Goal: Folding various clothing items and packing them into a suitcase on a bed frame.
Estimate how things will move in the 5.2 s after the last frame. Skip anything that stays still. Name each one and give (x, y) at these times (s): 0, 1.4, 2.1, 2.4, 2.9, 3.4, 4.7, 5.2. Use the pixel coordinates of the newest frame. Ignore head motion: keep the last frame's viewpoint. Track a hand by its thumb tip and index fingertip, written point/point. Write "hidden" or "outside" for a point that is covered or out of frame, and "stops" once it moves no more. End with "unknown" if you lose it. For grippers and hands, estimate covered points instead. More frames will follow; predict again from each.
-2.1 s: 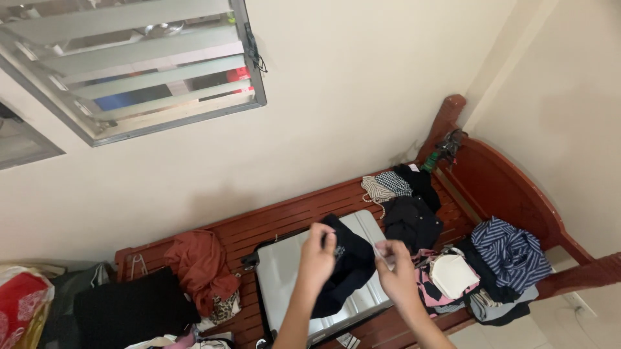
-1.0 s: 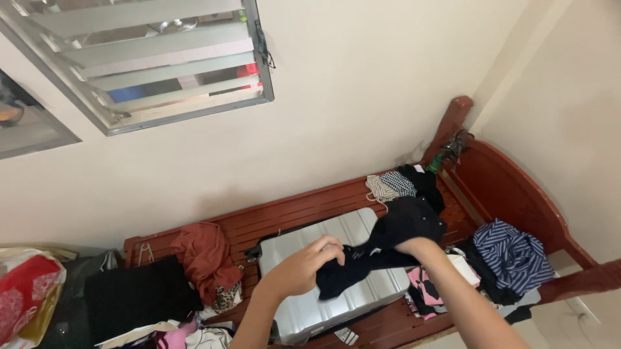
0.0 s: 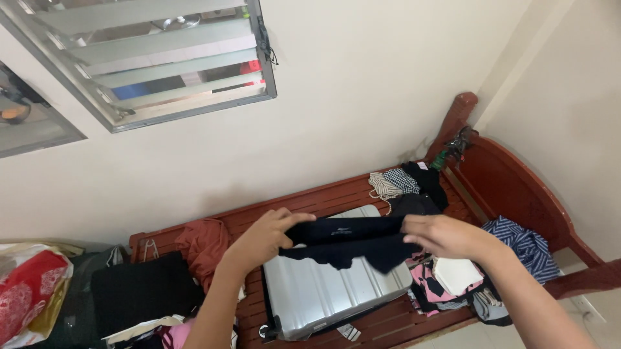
small dark navy garment: (347, 240) (344, 230) (345, 249) (362, 250) (379, 249) (374, 238) (350, 239) (343, 249)
left hand: (283, 246)/(285, 251) (312, 205)/(313, 201) (321, 228)/(326, 207) (340, 239)/(340, 230) (352, 240)/(352, 232) (342, 227)/(349, 222) (334, 233)/(316, 208) (327, 248)/(316, 206)
right hand: (407, 243)/(410, 239) (381, 243)/(367, 227) (382, 237)/(375, 236) (391, 239)/(378, 234) (412, 234)/(399, 227) (391, 232)/(398, 215) (375, 242)/(374, 210) (372, 268)/(368, 238)

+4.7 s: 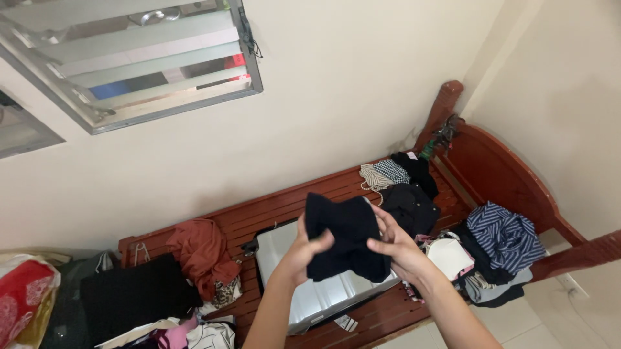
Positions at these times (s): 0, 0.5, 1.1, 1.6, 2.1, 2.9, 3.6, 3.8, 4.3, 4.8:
small dark navy garment: (344, 238) (338, 248) (344, 245) (352, 255) (336, 263) (271, 294) (298, 287) (340, 281) (462, 328) (512, 345)
left hand: (329, 232)/(309, 209) (322, 247)/(309, 207) (329, 244)/(313, 217) (322, 246)/(318, 257) (297, 235)/(319, 219) (258, 285)/(239, 278) (278, 275)/(264, 267) (327, 261)/(316, 247) (457, 342)/(447, 297) outside/(497, 314)
right hand: (369, 240)/(367, 208) (367, 265)/(361, 236) (372, 240)/(363, 217) (393, 236)/(399, 239) (353, 263)/(335, 242) (291, 297)/(280, 277) (319, 295)/(313, 282) (357, 285)/(348, 270) (491, 309)/(492, 296) (552, 325)/(545, 311)

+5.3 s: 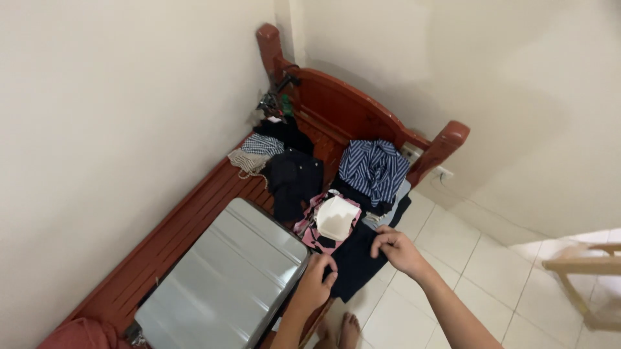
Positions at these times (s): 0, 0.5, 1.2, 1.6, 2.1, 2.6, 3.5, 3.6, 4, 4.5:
small dark navy garment: (357, 260) (346, 225) (348, 198) (345, 203) (342, 201) (334, 209) (341, 219) stops
left hand: (336, 275)/(333, 264) (330, 226)/(332, 214) (340, 199)/(330, 181) (338, 199)/(328, 182) (328, 192)/(319, 178) (300, 193)/(300, 183) (274, 177)/(269, 161) (273, 177)/(269, 163) (271, 186)/(266, 173) (272, 189)/(266, 176)
right hand: (380, 246)/(374, 247) (362, 203)/(351, 200) (340, 192)/(347, 171) (339, 192)/(347, 171) (342, 190)/(355, 174) (323, 186)/(328, 175) (304, 164)/(300, 152) (305, 163)/(302, 154) (297, 153)/(296, 148) (296, 141)/(294, 142)

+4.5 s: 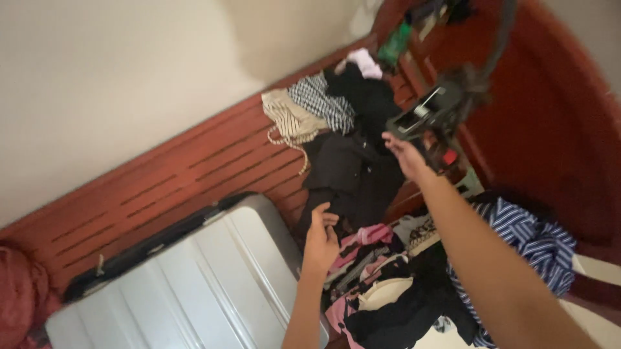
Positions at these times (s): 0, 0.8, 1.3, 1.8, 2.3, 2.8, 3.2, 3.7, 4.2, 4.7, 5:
black shorts: (367, 99) (294, 306) outside outside outside hidden outside hidden hidden outside outside
left hand: (327, 227)/(326, 204) (231, 335)/(224, 294) outside outside outside unknown
right hand: (392, 140)/(387, 137) (361, 288)/(342, 275) outside outside unknown

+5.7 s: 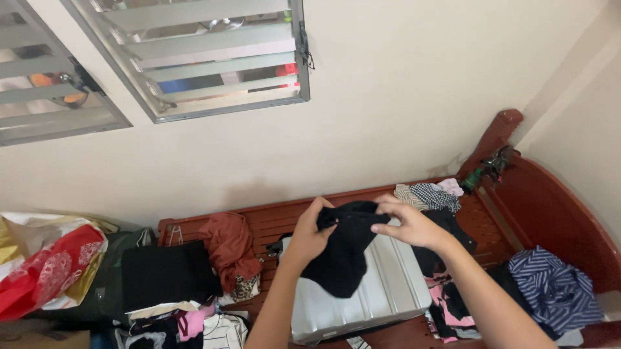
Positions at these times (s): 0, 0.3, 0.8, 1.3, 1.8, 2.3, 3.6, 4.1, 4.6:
black shorts: (342, 247) (343, 250) (349, 256) (345, 235) (347, 285) (352, 259) (353, 269) (349, 264) (347, 250)
left hand: (337, 225)/(330, 212) (327, 224)/(315, 211) (320, 247)/(315, 236) (317, 266)/(321, 253) (319, 331)/(326, 318) (328, 268)/(328, 255) (326, 328)/(333, 318) (330, 294)/(324, 282) (331, 252)/(322, 245)
right hand: (375, 226)/(379, 213) (374, 224)/(377, 209) (372, 235)/(372, 225) (378, 263)/(376, 253) (380, 335)/(376, 321) (382, 265)/(382, 256) (350, 289)/(346, 266) (373, 326)/(369, 292) (360, 273)/(371, 257)

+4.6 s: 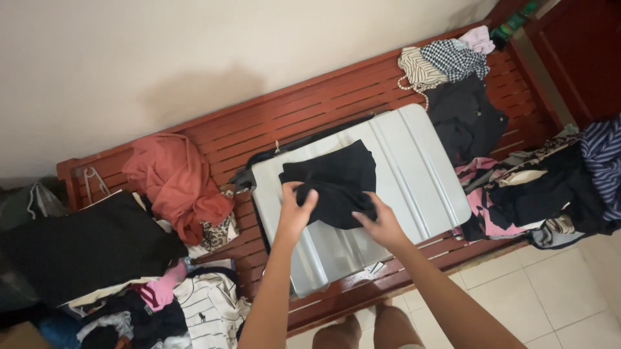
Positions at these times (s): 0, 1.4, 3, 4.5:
black shorts: (333, 186) (336, 204) (620, 342) outside
left hand: (313, 193)/(299, 184) (315, 219)/(304, 204) (509, 333)/outside outside
right hand: (353, 214)/(364, 190) (356, 190)/(358, 180) outside outside

